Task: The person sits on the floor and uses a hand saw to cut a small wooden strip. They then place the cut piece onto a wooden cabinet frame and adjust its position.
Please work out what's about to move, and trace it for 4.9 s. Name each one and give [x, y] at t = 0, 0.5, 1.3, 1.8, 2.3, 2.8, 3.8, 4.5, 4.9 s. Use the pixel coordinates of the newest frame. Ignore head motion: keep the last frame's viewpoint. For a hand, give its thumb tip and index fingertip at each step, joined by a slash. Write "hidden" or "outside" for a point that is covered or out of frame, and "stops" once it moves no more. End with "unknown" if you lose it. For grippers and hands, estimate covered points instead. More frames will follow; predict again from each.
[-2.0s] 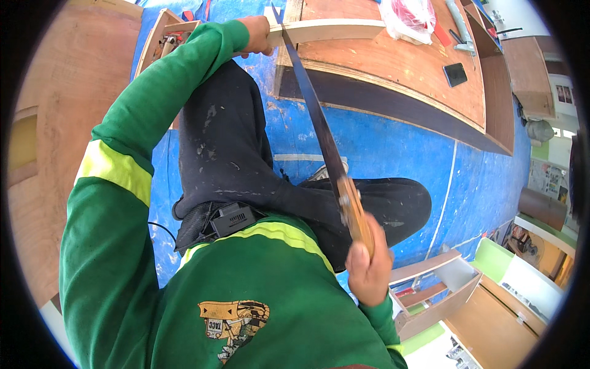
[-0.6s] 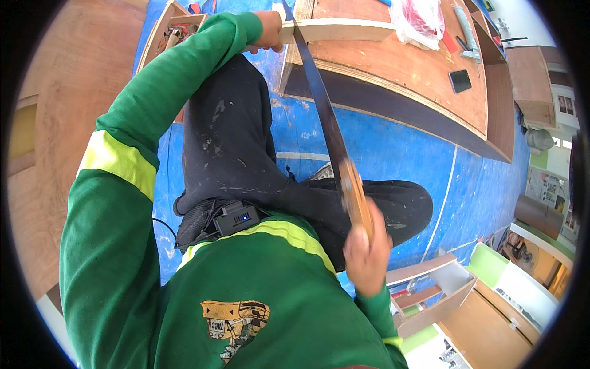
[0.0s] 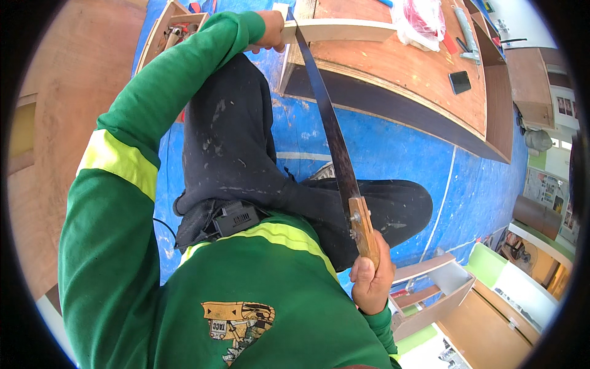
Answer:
hand saw with wooden handle: [338, 152] [318, 87] [335, 147] [311, 62] [308, 47] [328, 128] [310, 64] [308, 62] [323, 101]
right hand: [359, 246]/[367, 219] [337, 156]/[342, 136] [354, 235]/[362, 209] [325, 112]/[331, 95] [323, 101]/[331, 85] [351, 214]/[359, 188] [327, 116]/[334, 100] [327, 118]/[333, 101] [344, 171]/[351, 150]

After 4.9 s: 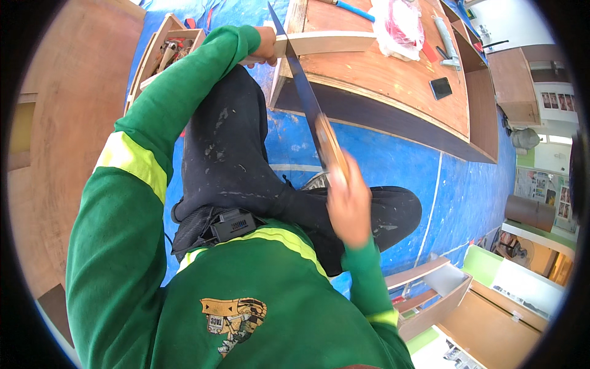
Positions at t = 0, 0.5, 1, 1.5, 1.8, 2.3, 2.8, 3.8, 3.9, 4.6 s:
hand saw with wooden handle: [312, 109] [280, 53] [254, 54] [321, 153] [330, 163] [300, 69] [348, 51] [366, 41] [366, 40] [331, 35]
long plywood strip: [280, 45] [265, 43] [236, 35] [266, 30] [279, 44] [274, 44] [276, 35] [285, 21] [286, 20] [270, 26]
short plywood piece: [269, 26] [269, 26] [269, 26] [269, 26] [269, 26] [269, 26] [269, 26] [252, 40] [247, 39] [299, 52]
left hand: [274, 64]/[263, 60] [265, 61]/[248, 56] [242, 58]/[219, 46] [260, 52]/[248, 39] [275, 58]/[264, 48] [265, 61]/[259, 51] outside/[274, 7] [251, 67]/[246, 55] [244, 70]/[241, 58] [272, 66]/[270, 39]
right hand: [335, 172]/[339, 154] [286, 97]/[295, 83] [268, 112]/[278, 91] [350, 248]/[357, 222] [353, 245]/[361, 222] [314, 119]/[320, 105] [363, 130]/[372, 108] [387, 110]/[389, 101] [384, 111]/[388, 100] [342, 98]/[346, 85]

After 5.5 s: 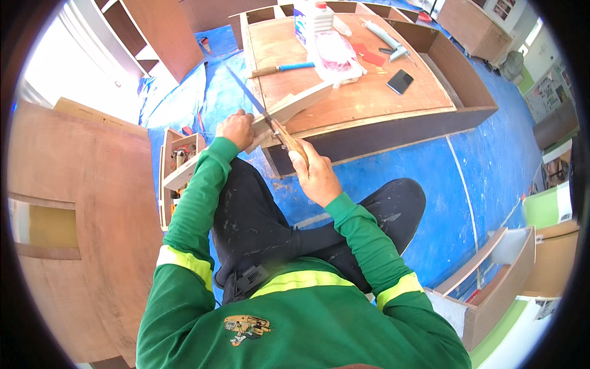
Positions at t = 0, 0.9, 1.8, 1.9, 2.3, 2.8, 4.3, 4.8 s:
hand saw with wooden handle: [267, 118] [287, 157] [314, 190] [295, 168] [297, 174] [273, 137] [280, 147] [271, 137]
right hand: [293, 155]/[296, 140] [321, 210]/[323, 191] [357, 251]/[357, 226] [330, 217]/[331, 195] [318, 211]/[324, 189] [284, 168]/[290, 154] [315, 189]/[315, 174] [302, 174]/[305, 159]

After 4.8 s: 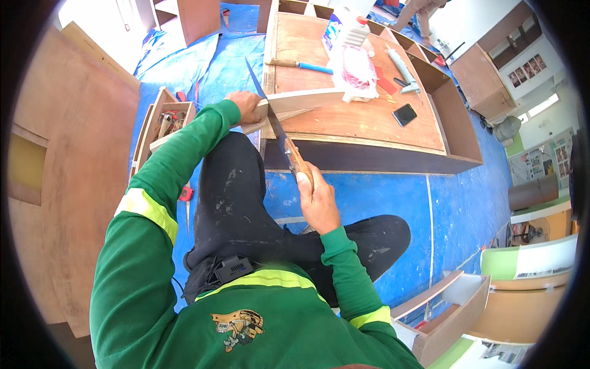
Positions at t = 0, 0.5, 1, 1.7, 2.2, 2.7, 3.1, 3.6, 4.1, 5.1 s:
hand saw with wooden handle: [278, 131] [287, 148] [323, 75] [361, 78] [417, 85] [455, 229] [389, 271] hidden hidden hidden
long plywood strip: [262, 108] [260, 109] [186, 135] [196, 118] [181, 146] hidden hidden hidden hidden hidden
short plywood piece: [279, 117] [279, 117] [279, 117] [279, 117] [279, 117] [279, 117] [290, 108] [281, 113] [281, 95] [315, 109]
left hand: [258, 119]/[255, 110] [262, 117]/[258, 108] [262, 118]/[259, 107] [209, 124]/[199, 110] [187, 176]/[183, 166] [294, 93]/[299, 55] [291, 123]/[295, 92] [282, 90]/[279, 62] [263, 123]/[263, 93] [288, 126]/[306, 95]
right hand: [300, 176]/[304, 163] [310, 202]/[312, 189] [365, 139]/[356, 123] [382, 142]/[379, 129] [427, 154]/[420, 141] [439, 232]/[453, 231] [337, 277]/[352, 270] [383, 251]/[390, 249] [397, 112]/[408, 105] [371, 141]/[377, 128]

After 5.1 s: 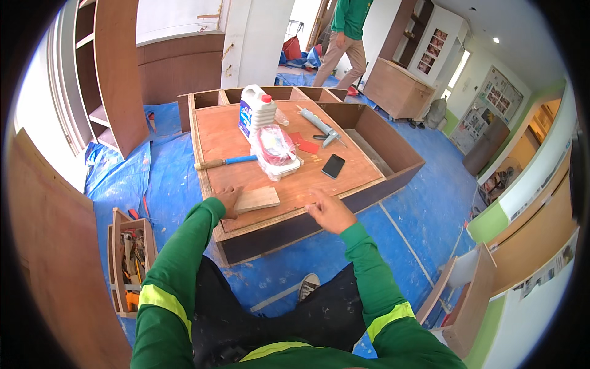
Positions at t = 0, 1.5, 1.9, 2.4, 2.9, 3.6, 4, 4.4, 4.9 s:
short plywood piece: [253, 197] [284, 202] [281, 196] [281, 199] [277, 217] [277, 221] [277, 220] [279, 214] [269, 203]
short plywood piece: [255, 206] [299, 204] [296, 197] [294, 199] [288, 219] [285, 222] [286, 222] [288, 215] [277, 207]
left hand: [235, 220]/[241, 186] [286, 234]/[285, 203] [279, 230]/[280, 197] [285, 228]/[283, 194] [285, 223]/[287, 212] [286, 224]/[285, 222] [285, 232]/[288, 216] [282, 239]/[285, 210] [264, 231]/[263, 202]
right hand: [308, 209]/[310, 194] [280, 214]/[285, 177] [277, 223]/[279, 184] [274, 230]/[280, 184] [277, 185]/[274, 192] [282, 185]/[276, 198] [283, 187]/[278, 195] [280, 198]/[281, 181] [276, 203]/[290, 178]

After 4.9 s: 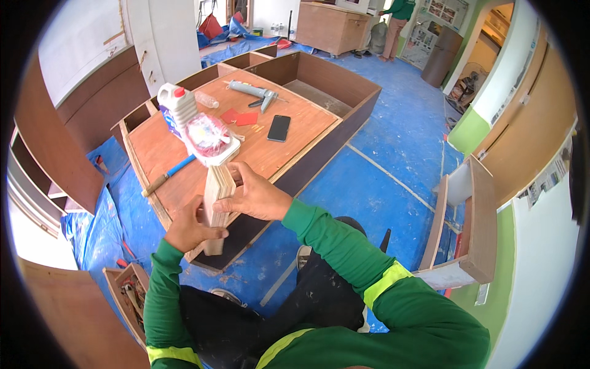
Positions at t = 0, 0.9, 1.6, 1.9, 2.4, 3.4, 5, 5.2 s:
short plywood piece: [213, 207] [198, 209] [198, 209] [198, 209] [198, 209] [210, 203] stops
short plywood piece: [222, 207] [202, 218] [202, 218] [202, 218] [202, 218] [217, 210] stops
left hand: [224, 234]/[213, 203] [173, 249]/[149, 194] [134, 327]/[80, 295] [142, 310]/[94, 278] unknown
right hand: [216, 206]/[226, 167] [249, 168]/[264, 140] [247, 167]/[260, 136] [256, 168]/[268, 135] [253, 168]/[265, 139] [251, 206]/[258, 202] stops

